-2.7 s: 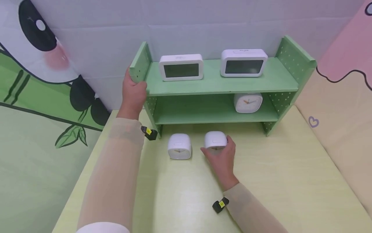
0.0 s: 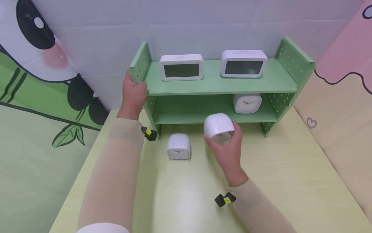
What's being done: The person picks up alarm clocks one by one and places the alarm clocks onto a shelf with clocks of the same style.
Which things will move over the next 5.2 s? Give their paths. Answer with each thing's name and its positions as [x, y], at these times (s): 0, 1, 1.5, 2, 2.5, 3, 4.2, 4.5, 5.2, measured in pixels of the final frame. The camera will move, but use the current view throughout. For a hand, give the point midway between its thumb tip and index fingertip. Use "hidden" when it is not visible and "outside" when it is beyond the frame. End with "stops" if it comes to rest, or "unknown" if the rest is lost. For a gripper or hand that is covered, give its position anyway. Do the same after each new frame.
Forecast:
white square analog alarm clock: [219, 128] [216, 112] [213, 106] stops
right hand: [213, 128] [211, 111] [207, 105] [207, 101] [206, 99] [207, 100] [228, 113] [240, 110] [297, 65]

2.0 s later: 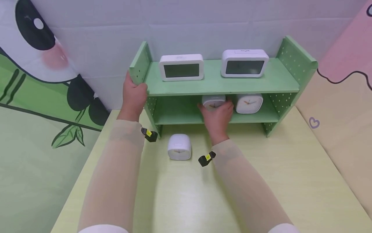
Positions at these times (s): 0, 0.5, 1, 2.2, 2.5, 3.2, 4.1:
left hand: [137, 75] [136, 75] [136, 74] [137, 76] [137, 75] [137, 75] [144, 127]
right hand: [208, 101] [207, 100] [207, 100] [228, 113] [241, 111] [299, 64] [303, 53]

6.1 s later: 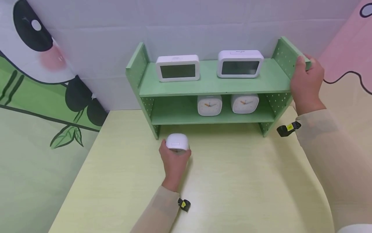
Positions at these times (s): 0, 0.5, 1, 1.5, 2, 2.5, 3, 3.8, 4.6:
white square analog alarm clock: [177, 145] [177, 145] [177, 145] [173, 143] [169, 132] [168, 118] [170, 110] [174, 105] [174, 105]
left hand: [172, 144] [173, 145] [172, 145] [168, 142] [164, 133] [163, 117] [166, 110] [170, 104] [167, 104]

